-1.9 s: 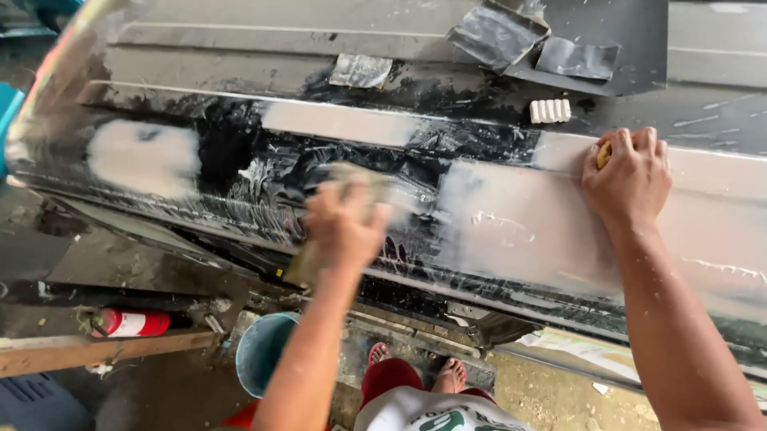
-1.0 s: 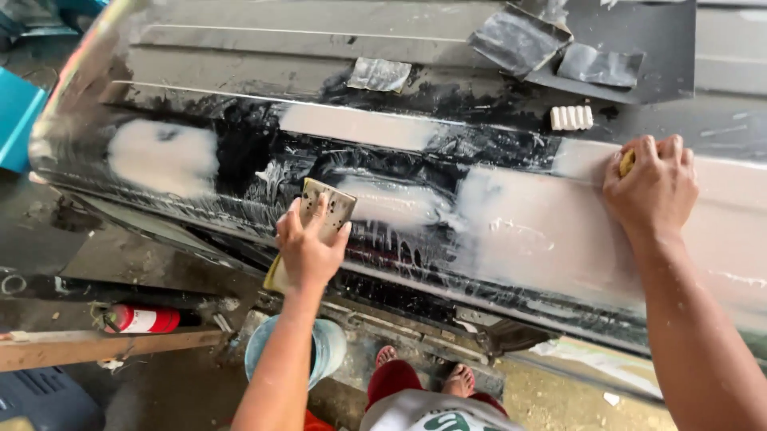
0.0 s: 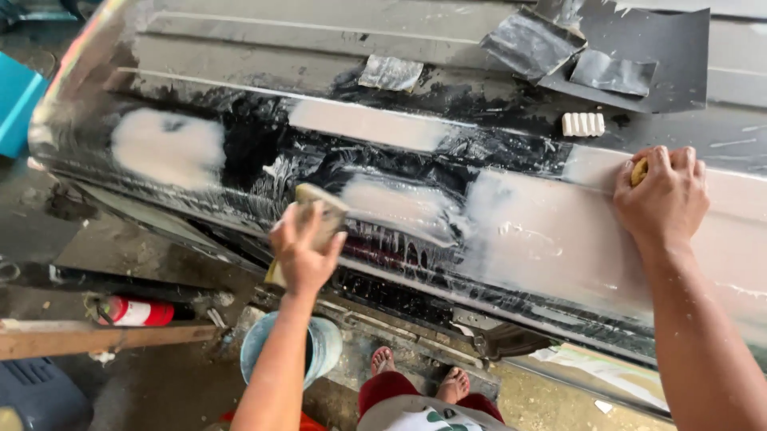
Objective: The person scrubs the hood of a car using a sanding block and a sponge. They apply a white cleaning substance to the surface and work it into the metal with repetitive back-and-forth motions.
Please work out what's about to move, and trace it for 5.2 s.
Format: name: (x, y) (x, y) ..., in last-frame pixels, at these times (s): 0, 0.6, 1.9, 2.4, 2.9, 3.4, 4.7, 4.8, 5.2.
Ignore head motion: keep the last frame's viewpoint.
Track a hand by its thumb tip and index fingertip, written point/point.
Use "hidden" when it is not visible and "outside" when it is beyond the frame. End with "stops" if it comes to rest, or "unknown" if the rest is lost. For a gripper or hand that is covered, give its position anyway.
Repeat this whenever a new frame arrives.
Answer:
flat beige sanding block: (307, 233) (384, 222) (371, 231) (366, 221) (337, 197) (309, 172) (384, 196) (320, 207) (334, 205)
yellow sponge: (640, 171) (647, 170) (615, 207) (586, 177) hidden hidden (650, 232) stops
left hand: (359, 232)/(323, 204) (415, 229)/(409, 186) (398, 253)/(410, 209) (389, 258)/(408, 218) (382, 227)/(390, 186) (360, 220)/(368, 185) (398, 239)/(428, 210) (350, 246)/(376, 222) (363, 240)/(391, 216)
right hand: (633, 165)/(642, 162) (637, 164)/(649, 163) (611, 196)/(620, 196) (559, 164)/(550, 158) (339, 141)/(336, 180) (489, 165)/(479, 166) (647, 223)/(657, 225) stops

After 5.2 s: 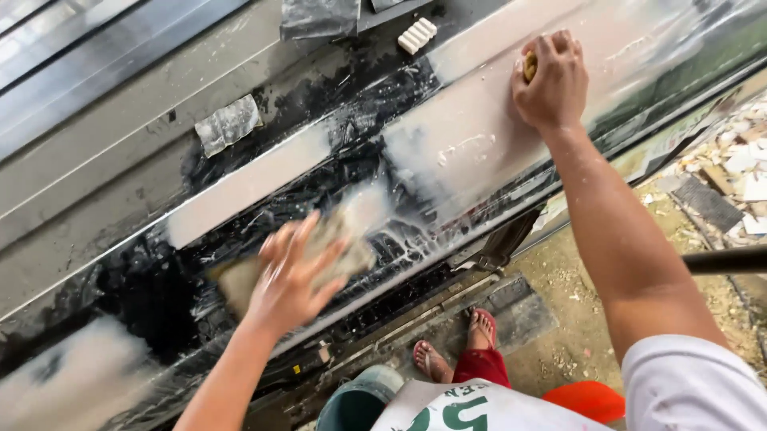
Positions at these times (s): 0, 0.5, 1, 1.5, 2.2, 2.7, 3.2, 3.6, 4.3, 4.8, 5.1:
flat beige sanding block: (292, 267) (276, 288) (291, 247) (337, 210) (312, 285) (334, 222) (354, 215) (272, 262) (344, 232) (263, 260) (357, 216)
left hand: (345, 270)/(350, 229) (337, 287)/(336, 247) (344, 258)/(343, 218) (386, 230)/(388, 189) (365, 282)/(369, 245) (385, 233)/(387, 195) (409, 219)/(405, 175) (328, 253)/(321, 217) (410, 240)/(404, 200) (343, 241)/(324, 208) (412, 225)/(404, 183)

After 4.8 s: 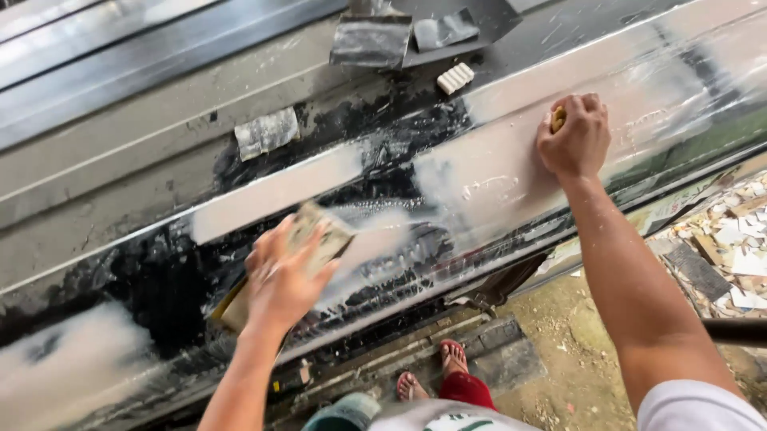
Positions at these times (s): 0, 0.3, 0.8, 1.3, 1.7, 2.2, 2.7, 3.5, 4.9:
flat beige sanding block: (283, 269) (378, 240) (325, 263) (247, 293) (281, 279) (222, 318) (241, 304) (302, 282) (262, 295)
yellow sponge: (558, 119) (560, 121) (562, 120) (561, 114) (565, 111) (575, 107) hidden hidden (488, 129)
left hand: (361, 262)/(348, 228) (429, 256)/(428, 215) (381, 270)/(378, 231) (328, 270)/(309, 242) (334, 265)/(348, 245) (290, 276)/(281, 249) (311, 275)/(291, 245) (324, 271)/(299, 239) (318, 275)/(295, 247)
right hand: (551, 121)/(559, 116) (551, 121)/(558, 115) (552, 120)/(559, 115) (556, 119)/(560, 114) (555, 114)/(562, 112) (559, 103)/(596, 86) (421, 166)/(394, 158) (306, 237)/(326, 253) (479, 125)/(485, 119)

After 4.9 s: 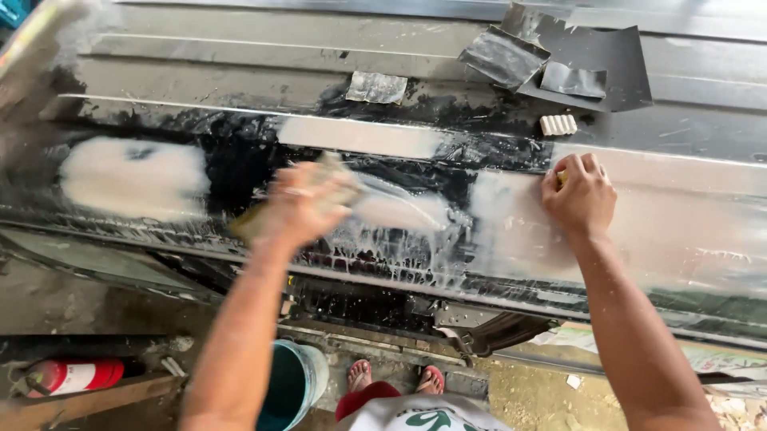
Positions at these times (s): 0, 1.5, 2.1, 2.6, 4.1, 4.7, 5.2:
flat beige sanding block: (297, 204) (360, 215) (254, 210) (306, 204) (331, 237) (328, 241) (396, 250)
left hand: (346, 216)/(343, 183) (409, 230)/(411, 196) (314, 203)/(301, 184) (358, 215)/(349, 187) (370, 239)/(366, 216) (362, 231)/(341, 203) (423, 252)/(403, 217)

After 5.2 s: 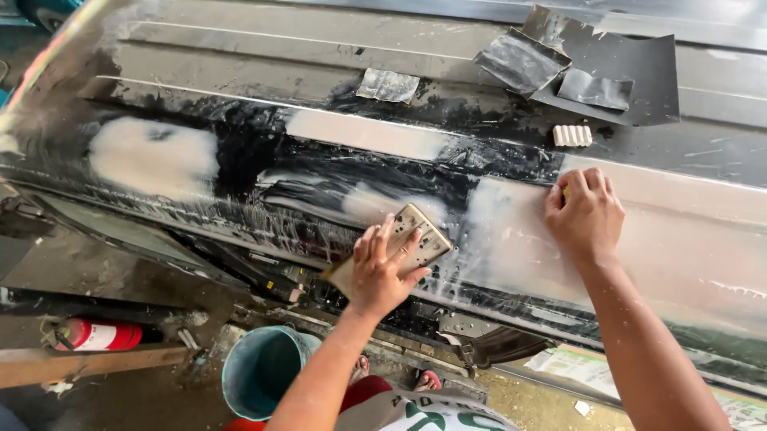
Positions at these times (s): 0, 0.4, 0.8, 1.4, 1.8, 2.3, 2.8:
flat beige sanding block: (387, 253) (362, 243) (473, 210) (621, 239) (596, 242) (316, 318) (233, 333)
yellow sponge: (567, 193) (542, 221) (514, 252) (461, 263) (424, 271) (375, 282) (259, 300)
left hand: (415, 258)/(396, 221) (405, 239)/(392, 204) (508, 221)/(467, 168) (366, 204)/(340, 172) (404, 251)/(400, 222) (301, 311)/(322, 284) (214, 328)/(234, 305)
right hand: (556, 193)/(564, 189) (553, 193)/(561, 189) (502, 254)/(498, 237) (631, 241)/(638, 243) (607, 248)/(599, 238) (372, 274)/(353, 257) (404, 243)/(422, 201)

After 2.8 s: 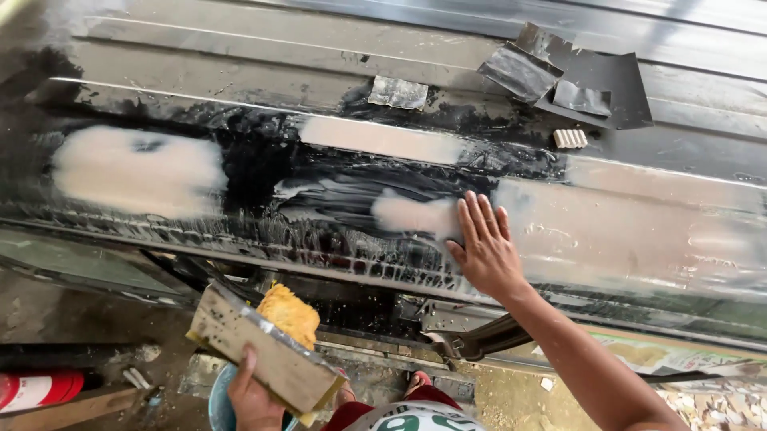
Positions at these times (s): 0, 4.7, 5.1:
flat beige sanding block: (266, 353) (375, 317) (492, 274)
yellow sponge: (289, 315) hidden (446, 206)
right hand: (445, 242)/(458, 201) (340, 346)/(327, 309) (420, 270)/(433, 230)

